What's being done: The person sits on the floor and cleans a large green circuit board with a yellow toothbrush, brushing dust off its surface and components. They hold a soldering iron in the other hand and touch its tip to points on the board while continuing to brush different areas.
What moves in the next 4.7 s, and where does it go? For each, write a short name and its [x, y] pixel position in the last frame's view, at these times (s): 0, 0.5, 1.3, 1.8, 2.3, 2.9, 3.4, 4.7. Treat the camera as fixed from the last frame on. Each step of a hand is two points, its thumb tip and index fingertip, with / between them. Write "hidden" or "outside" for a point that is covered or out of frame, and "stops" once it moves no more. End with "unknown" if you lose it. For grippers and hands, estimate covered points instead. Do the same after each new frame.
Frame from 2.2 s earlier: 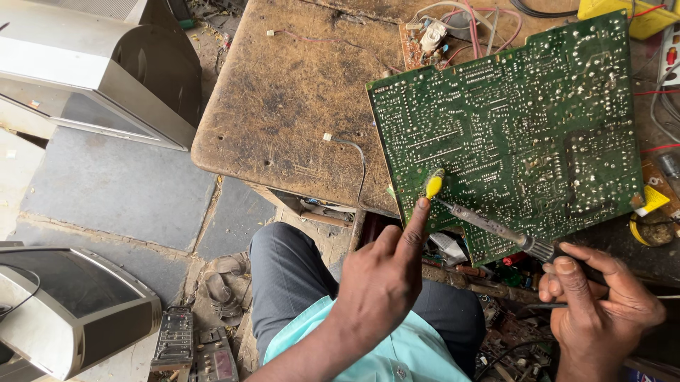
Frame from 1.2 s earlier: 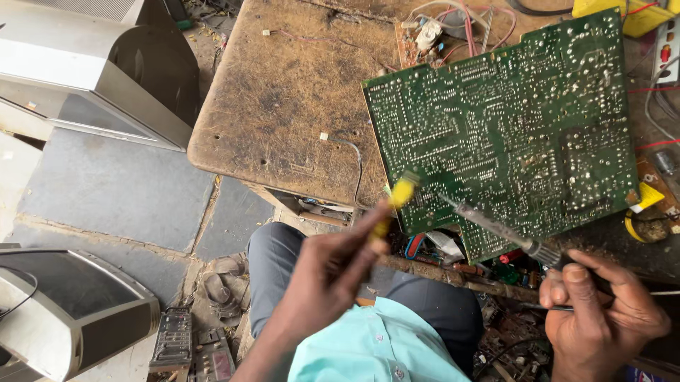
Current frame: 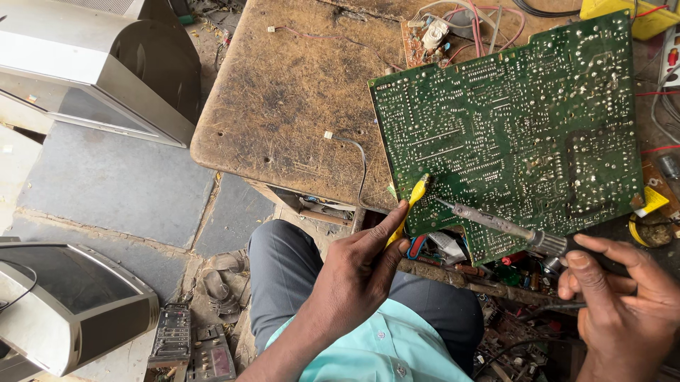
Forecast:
yellow toothbrush: [410, 205] [431, 199] [421, 241] [387, 207] [396, 206] [430, 195] [466, 254] [369, 207]
soldering iron: [531, 238] [529, 237] [543, 247] [528, 244] [527, 241] [527, 239] [613, 237] [526, 246]
left hand: [405, 249]/[404, 200] [415, 261]/[420, 208] [410, 287]/[422, 241] [383, 245]/[382, 201] [393, 246]/[392, 200] [414, 258]/[418, 202] [424, 274]/[445, 238] [371, 236]/[366, 194]
right hand: [578, 251]/[585, 242] [577, 255]/[580, 247] [591, 266]/[590, 266] [576, 261]/[574, 258] [569, 261]/[578, 253] [569, 252]/[571, 245] [659, 280]/[652, 284] [568, 265]/[567, 260]

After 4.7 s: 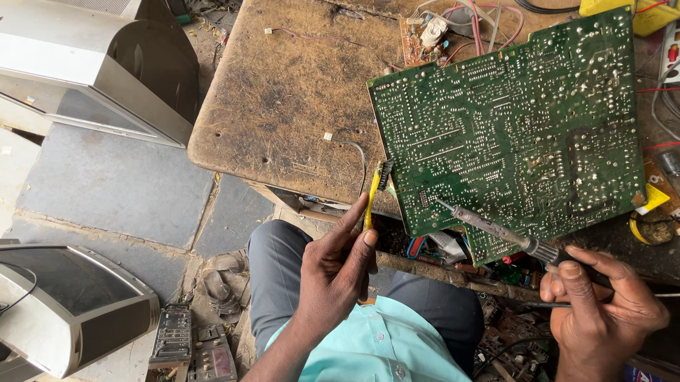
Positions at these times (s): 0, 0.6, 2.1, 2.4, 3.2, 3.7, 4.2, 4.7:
yellow toothbrush: [370, 207] [408, 204] [373, 204] [380, 203] [431, 193] [432, 191] [427, 222] [365, 199]
soldering iron: [527, 244] [526, 242] [528, 247] [526, 247] [523, 243] [635, 250] [552, 249] [529, 249]
left hand: [372, 237]/[366, 195] [408, 247]/[403, 195] [378, 238]/[371, 193] [383, 239]/[378, 196] [416, 260]/[420, 203] [421, 273]/[435, 211] [411, 263]/[418, 229] [369, 227]/[362, 187]
right hand: [570, 263]/[568, 258] [563, 259]/[566, 253] [574, 265]/[569, 263] [568, 264]/[561, 265] [561, 260]/[557, 257] [672, 289]/[661, 283] [599, 274]/[592, 274] [571, 266]/[564, 269]

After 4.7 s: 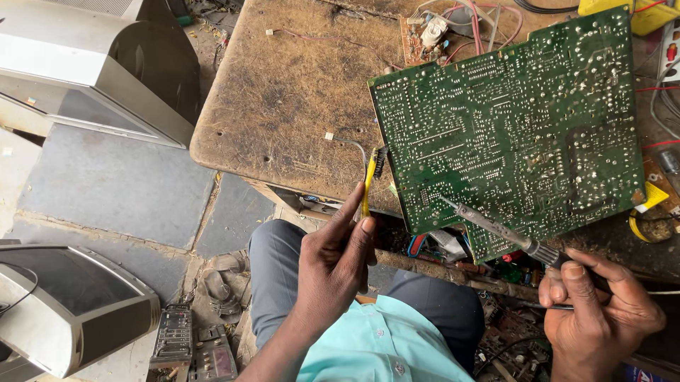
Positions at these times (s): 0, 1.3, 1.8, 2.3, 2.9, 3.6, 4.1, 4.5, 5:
yellow toothbrush: [365, 197] [436, 191] [422, 188] [411, 185] [369, 181] [371, 182] [432, 180] stops
soldering iron: [529, 246] [525, 240] [533, 218] [539, 199] [531, 223] [523, 221] [523, 221] [524, 222] [588, 223]
left hand: [369, 225]/[362, 186] [422, 258]/[425, 197] [419, 222]/[420, 191] [392, 234]/[397, 214] [371, 205]/[364, 171] [373, 207]/[366, 173] [425, 227]/[420, 179] [419, 248]/[426, 191] [435, 250]/[446, 224]
right hand: [571, 263]/[564, 265] [556, 250]/[553, 251] unknown

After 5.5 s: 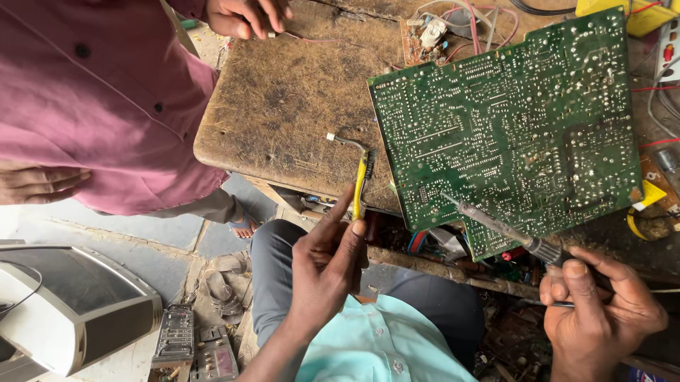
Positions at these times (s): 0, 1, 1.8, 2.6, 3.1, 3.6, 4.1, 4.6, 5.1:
yellow toothbrush: [358, 199] [361, 200] [380, 202] [403, 197] [430, 190] [441, 205] [454, 243] [365, 200] [363, 200]
soldering iron: [531, 245] [524, 240] [532, 228] [526, 231] [522, 236] [534, 243] [624, 250] [533, 244] [526, 240]
left hand: [361, 227]/[351, 188] [384, 231]/[359, 183] [404, 230]/[375, 178] [406, 240]/[397, 193] [416, 254]/[421, 196] [425, 268]/[434, 212] [425, 281]/[430, 267] [374, 228]/[360, 187] [373, 228]/[361, 188]
right hand: [574, 261]/[569, 261] [564, 255]/[562, 255] [578, 239]/[586, 234] [568, 245]/[573, 237] [560, 249]/[562, 241] [589, 265]/[589, 264] [676, 295]/[660, 302] [580, 258]/[578, 265] [571, 256]/[571, 259]

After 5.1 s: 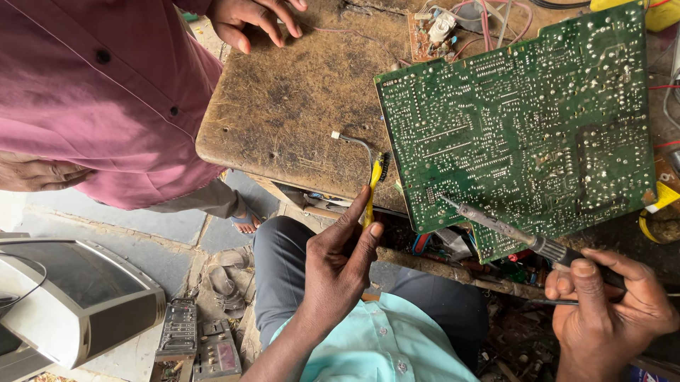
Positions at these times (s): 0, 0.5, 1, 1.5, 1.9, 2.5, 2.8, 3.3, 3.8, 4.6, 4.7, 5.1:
yellow toothbrush: [370, 201] [410, 202] [446, 211] [487, 309] [373, 207] [386, 205] [388, 207] [388, 207] [431, 192] [461, 219] [456, 220] [425, 247]
soldering iron: [535, 243] [535, 234] [579, 238] [588, 245] [539, 244] [536, 237] [544, 228] [549, 218] [537, 227] [664, 243] [646, 248] [556, 243]
left hand: [379, 230]/[367, 188] [410, 247]/[403, 199] [421, 274]/[432, 215] [444, 314]/[468, 272] [385, 241]/[370, 193] [400, 239]/[387, 195] [404, 239]/[390, 194] [404, 238]/[390, 194] [424, 250]/[418, 195] [431, 275]/[439, 264] [428, 271]/[441, 258] [412, 281]/[418, 269]
right hand: [582, 260]/[582, 263] [582, 248]/[588, 246] [643, 272]/[624, 271] [642, 274]/[636, 277] [587, 259]/[583, 264] [585, 251]/[591, 255] [593, 238]/[604, 236] [599, 230]/[613, 229] [582, 237]/[586, 233] outside/[665, 316] outside/[663, 313] [610, 265]/[611, 269]

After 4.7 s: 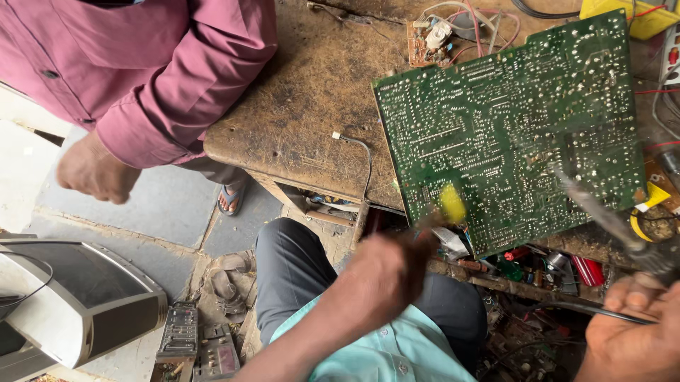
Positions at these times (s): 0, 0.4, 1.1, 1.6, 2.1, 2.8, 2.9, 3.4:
yellow toothbrush: [447, 212] [417, 237] [372, 203] [419, 197] [447, 218] [369, 202] [368, 202] [382, 209]
soldering iron: [635, 245] [546, 237] [524, 241] [519, 240] [629, 245] [529, 241] [523, 240] [521, 240]
left hand: [421, 262]/[433, 249] [404, 270]/[411, 259] [372, 234]/[370, 197] [419, 239]/[413, 189] [419, 267]/[431, 232] [371, 236]/[370, 200] [366, 234]/[364, 198] [380, 227]/[387, 195]
right hand: [677, 296]/[653, 309] [597, 257]/[597, 261] [565, 254]/[565, 258] [552, 256]/[558, 256] [652, 282]/[623, 295] [574, 258]/[571, 263] [569, 257]/[566, 263] [564, 255]/[561, 263]

